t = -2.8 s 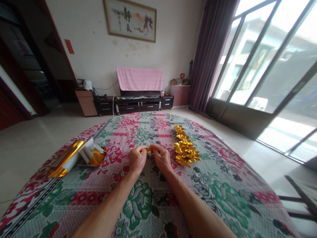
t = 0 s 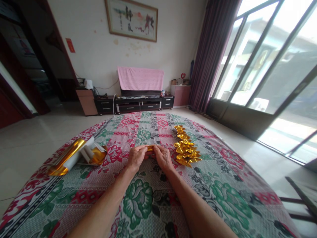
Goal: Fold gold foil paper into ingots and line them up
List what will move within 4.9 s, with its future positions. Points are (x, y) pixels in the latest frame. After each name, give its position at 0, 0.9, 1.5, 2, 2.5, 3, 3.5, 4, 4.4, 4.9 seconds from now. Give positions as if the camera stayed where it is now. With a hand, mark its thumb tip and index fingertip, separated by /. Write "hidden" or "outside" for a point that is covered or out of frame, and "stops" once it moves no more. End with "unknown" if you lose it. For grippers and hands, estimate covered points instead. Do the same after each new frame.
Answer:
left hand: (147, 147)/(151, 145) (147, 149)/(151, 146) (147, 147)/(152, 146) (148, 146)/(152, 146) (147, 147)/(151, 146) (147, 146)/(151, 145) (147, 146)/(151, 146) (147, 144)/(147, 141) (147, 147)/(146, 139) (145, 149)/(146, 138)

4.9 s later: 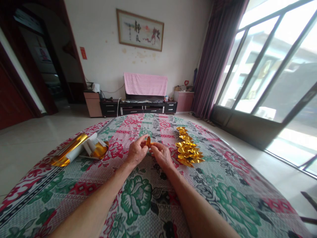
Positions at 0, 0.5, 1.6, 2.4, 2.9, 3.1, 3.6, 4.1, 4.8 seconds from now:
left hand: (146, 146)/(148, 135) (145, 148)/(152, 138) (147, 145)/(150, 142) stops

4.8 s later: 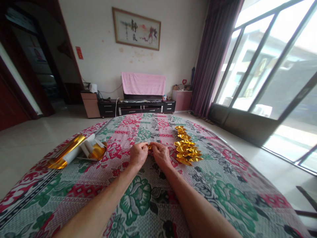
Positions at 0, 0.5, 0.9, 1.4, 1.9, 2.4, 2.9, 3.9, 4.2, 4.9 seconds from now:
gold foil paper ingot: (150, 147) (149, 148) (148, 148) (148, 147) (150, 147) (150, 144) (148, 144) (148, 139) (154, 137) (178, 140)
left hand: (145, 146)/(148, 143) (144, 146)/(147, 143) (144, 146)/(147, 143) (144, 145)/(147, 143) (146, 146)/(149, 144) (144, 143)/(148, 143) (144, 143)/(146, 144) (143, 142)/(143, 140) (150, 142)/(150, 141) (170, 140)/(174, 141)
right hand: (154, 145)/(149, 143) (153, 146)/(148, 144) (152, 146)/(148, 144) (153, 145)/(147, 144) (153, 144)/(149, 146) (157, 141)/(151, 142) (151, 146)/(148, 146) (158, 142)/(153, 145) (163, 138)/(157, 138) (197, 137)/(193, 133)

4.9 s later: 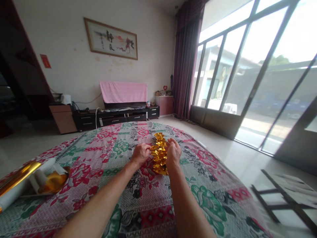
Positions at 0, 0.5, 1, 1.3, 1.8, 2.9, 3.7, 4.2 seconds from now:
left hand: (147, 149)/(151, 150) (148, 150)/(152, 150) (148, 151)/(152, 151) (148, 151)/(153, 150) (144, 151)/(150, 146) (109, 178)/(118, 171) stops
right hand: (171, 143)/(169, 139) (168, 143)/(166, 139) (168, 143)/(166, 139) (168, 143)/(166, 139) (162, 142)/(158, 139) (122, 174)/(117, 173) stops

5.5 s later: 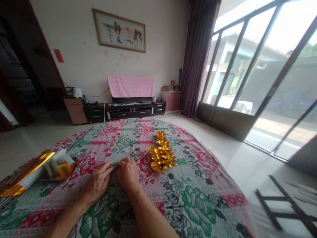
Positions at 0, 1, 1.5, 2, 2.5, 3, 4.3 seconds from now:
left hand: (109, 174)/(116, 167) (109, 174)/(118, 167) (110, 174)/(119, 169) (87, 165)/(94, 158) (85, 168)/(89, 159) (87, 169)/(93, 160) (78, 166)/(85, 160)

